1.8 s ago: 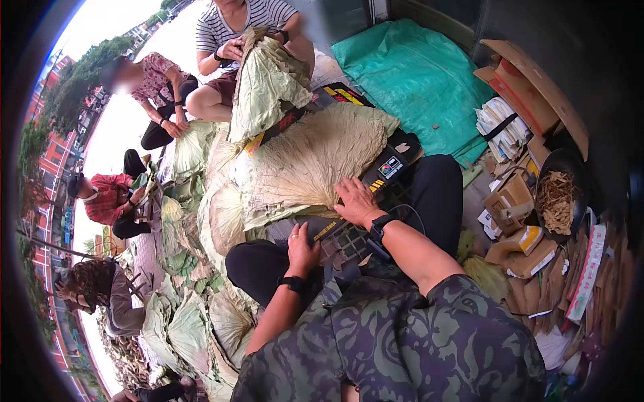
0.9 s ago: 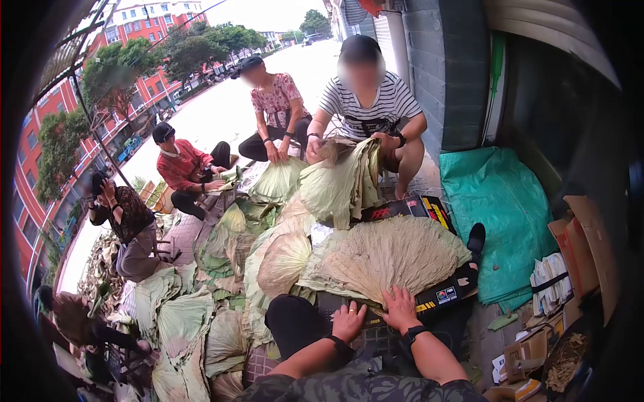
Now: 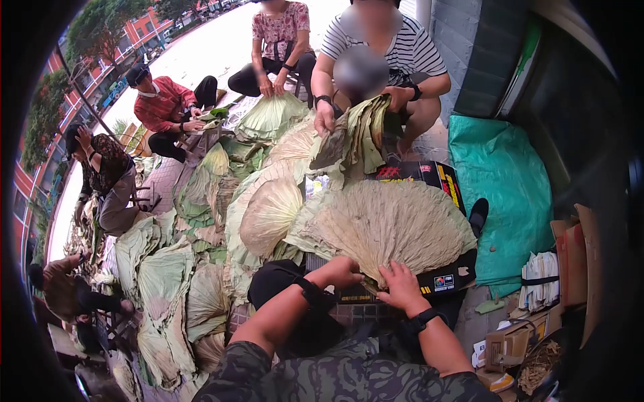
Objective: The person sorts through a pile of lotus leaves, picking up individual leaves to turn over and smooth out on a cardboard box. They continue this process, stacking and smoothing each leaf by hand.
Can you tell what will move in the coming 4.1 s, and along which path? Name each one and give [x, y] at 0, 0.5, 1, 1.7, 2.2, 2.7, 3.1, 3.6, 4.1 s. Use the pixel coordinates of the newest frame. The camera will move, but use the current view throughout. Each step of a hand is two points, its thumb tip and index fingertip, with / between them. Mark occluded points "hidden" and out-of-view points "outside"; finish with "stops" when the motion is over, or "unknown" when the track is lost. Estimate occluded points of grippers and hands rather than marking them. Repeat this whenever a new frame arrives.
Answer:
dark brown dried lotus leaf: [330, 149] [330, 149] [331, 140] [354, 213] [353, 239] [375, 208] [377, 213] [385, 216] [373, 213]
left hand: [361, 278]/[355, 274] [371, 236]/[371, 233] [365, 240]/[366, 232] [361, 228]/[350, 200] [352, 222]/[355, 216] [337, 201]/[343, 207] [365, 224]/[368, 225] [373, 237]/[376, 238] [366, 227]/[359, 221]
right hand: [382, 295]/[383, 268] [347, 193]/[349, 167] [349, 145]/[351, 141] [383, 199]/[374, 195] [371, 232]/[367, 209] [416, 188]/[407, 177] [408, 224]/[407, 222] [410, 227]/[415, 220] [377, 253]/[384, 232]

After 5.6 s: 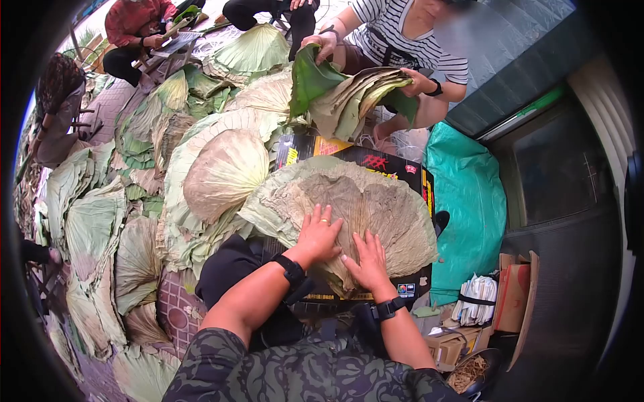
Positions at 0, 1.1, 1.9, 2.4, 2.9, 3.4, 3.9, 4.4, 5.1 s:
large green lotus leaf: [310, 80] [320, 134] [363, 208] [359, 201] stops
left hand: [337, 250]/[339, 220] [334, 186]/[332, 185] [330, 221]/[327, 224] [326, 222]/[322, 221] [311, 244]/[295, 220] [303, 284]/[307, 257] [294, 277]/[294, 251] [298, 273]/[290, 249] [341, 224]/[342, 204]
right hand: [342, 261]/[354, 236] [367, 133]/[368, 125] [384, 277]/[399, 267] [344, 265]/[359, 243] [346, 264]/[360, 244] [375, 330]/[364, 290] [422, 381]/[413, 354] [554, 348]/[572, 300] [513, 203]/[513, 168]

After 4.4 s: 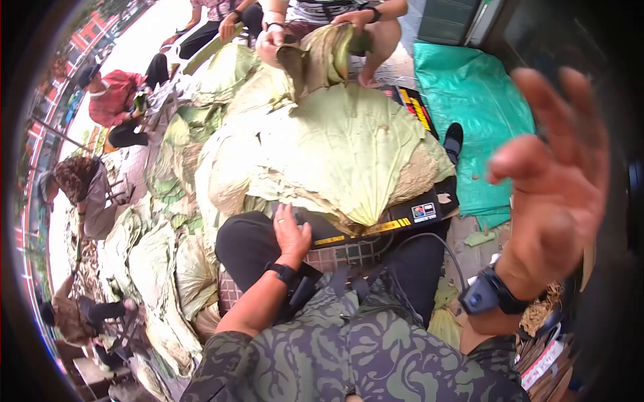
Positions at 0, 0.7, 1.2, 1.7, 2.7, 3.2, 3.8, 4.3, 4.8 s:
brown fan-shaped lotus leaf: [294, 70] [294, 70] [287, 78] [332, 131] [359, 148] [350, 151] [313, 157] stops
small green-brown lotus leaf: hidden hidden hidden hidden hidden hidden [279, 51] [283, 49] [323, 56]
left hand: [305, 224]/[288, 203] [315, 162]/[307, 145] [309, 151]/[306, 140] [303, 141]/[316, 140] [316, 162]/[306, 159] [304, 162]/[280, 153] [339, 181]/[332, 163] [334, 179]/[330, 159] [330, 174]/[326, 156]
right hand: [572, 192]/[550, 80] [333, 32]/[339, 11] [293, 51]/[302, 53] [352, 156]/[353, 153] [393, 159]/[414, 146] [341, 188]/[349, 164] [347, 177]/[353, 153] [254, 60]/[257, 32] [335, 57]/[338, 48]

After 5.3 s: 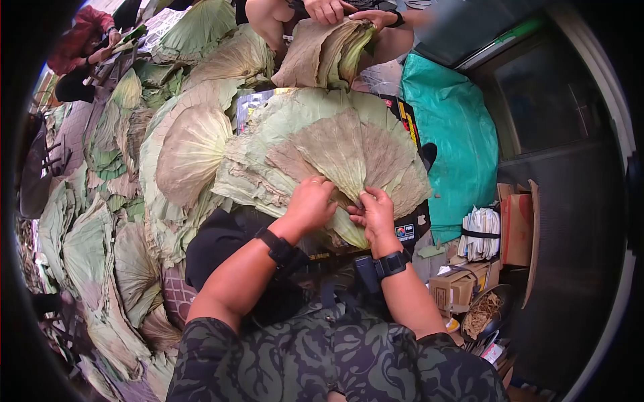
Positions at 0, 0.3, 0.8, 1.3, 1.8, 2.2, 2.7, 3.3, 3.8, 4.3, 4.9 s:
small green-brown lotus leaf: [337, 151] [341, 148] [351, 153] [351, 150] [357, 151] stops
wide tan dried lotus leaf: hidden hidden hidden hidden hidden [388, 67] [388, 67] [388, 67] [388, 67] [349, 49] [387, 131]
left hand: [335, 203]/[332, 187] [336, 193]/[333, 180] [335, 205]/[331, 191] [331, 199]/[328, 189] [491, 318]/[466, 321] [491, 353]/[457, 360] [483, 358]/[452, 359] [479, 351]/[447, 350] [464, 238]/[445, 239] [318, 55]/[306, 57] [326, 166]/[341, 153]
right hand: [363, 196]/[368, 188] [361, 190]/[369, 172] [359, 190]/[367, 174] [344, 198]/[346, 185] [344, 190]/[346, 182] [304, 228]/[301, 217] [292, 249]/[289, 238] [285, 254]/[282, 242] [280, 249]/[278, 238] [336, 210]/[336, 198] [384, 183]/[361, 176]

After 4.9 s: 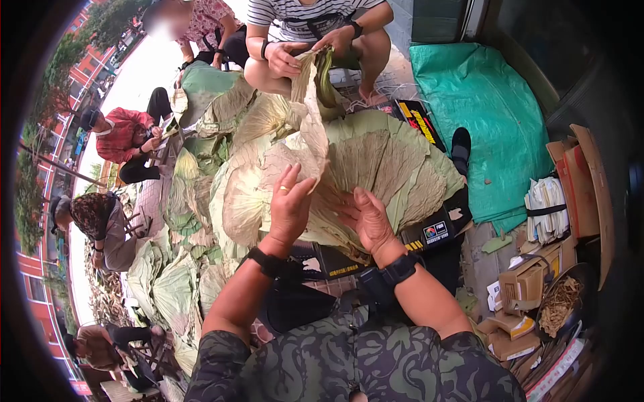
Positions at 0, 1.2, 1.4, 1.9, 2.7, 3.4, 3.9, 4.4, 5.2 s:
wide tan dried lotus leaf: [302, 156] [340, 178] [343, 178] [338, 182] [212, 190] [212, 190] [212, 190] hidden hidden
pale beige ribbed lotus leaf: hidden hidden hidden hidden [255, 115] [310, 117] [346, 177] [349, 175] [340, 179]
left hand: [306, 192]/[311, 179] [338, 226]/[342, 211] [342, 228]/[347, 212] [340, 240]/[340, 221] [328, 204]/[326, 194] [304, 179]/[323, 172] [321, 193]/[327, 188] [316, 188]/[319, 186] [338, 220]/[332, 197]
right hand: [354, 192]/[345, 190] [389, 188]/[394, 179] [392, 189]/[398, 179] [361, 224]/[367, 200] [259, 108]/[270, 81] [361, 144]/[361, 138] [388, 191]/[391, 185] [350, 220]/[359, 197] [352, 221]/[359, 199]

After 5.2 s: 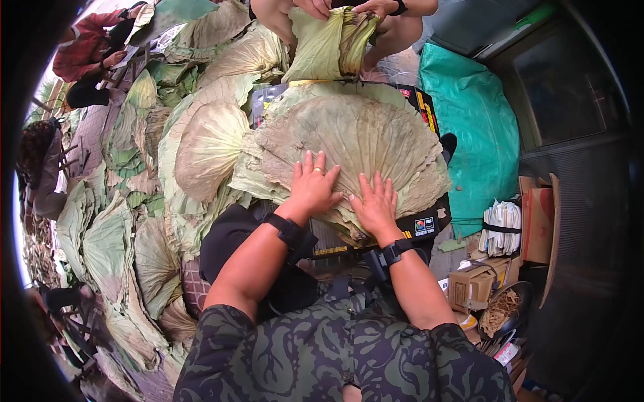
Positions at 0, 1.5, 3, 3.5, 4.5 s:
pale green lotus leaf: [317, 48] [303, 57] [353, 136] [349, 137] [308, 135]
left hand: [339, 193]/[336, 166] [352, 193]/[351, 165] [321, 157]/[316, 162] [292, 145]/[273, 136] [338, 191]/[335, 166]
right hand: [352, 198]/[363, 175] [313, 20]/[320, 35] [398, 175]/[421, 159] [358, 196]/[371, 172] [288, 47]/[320, 22]

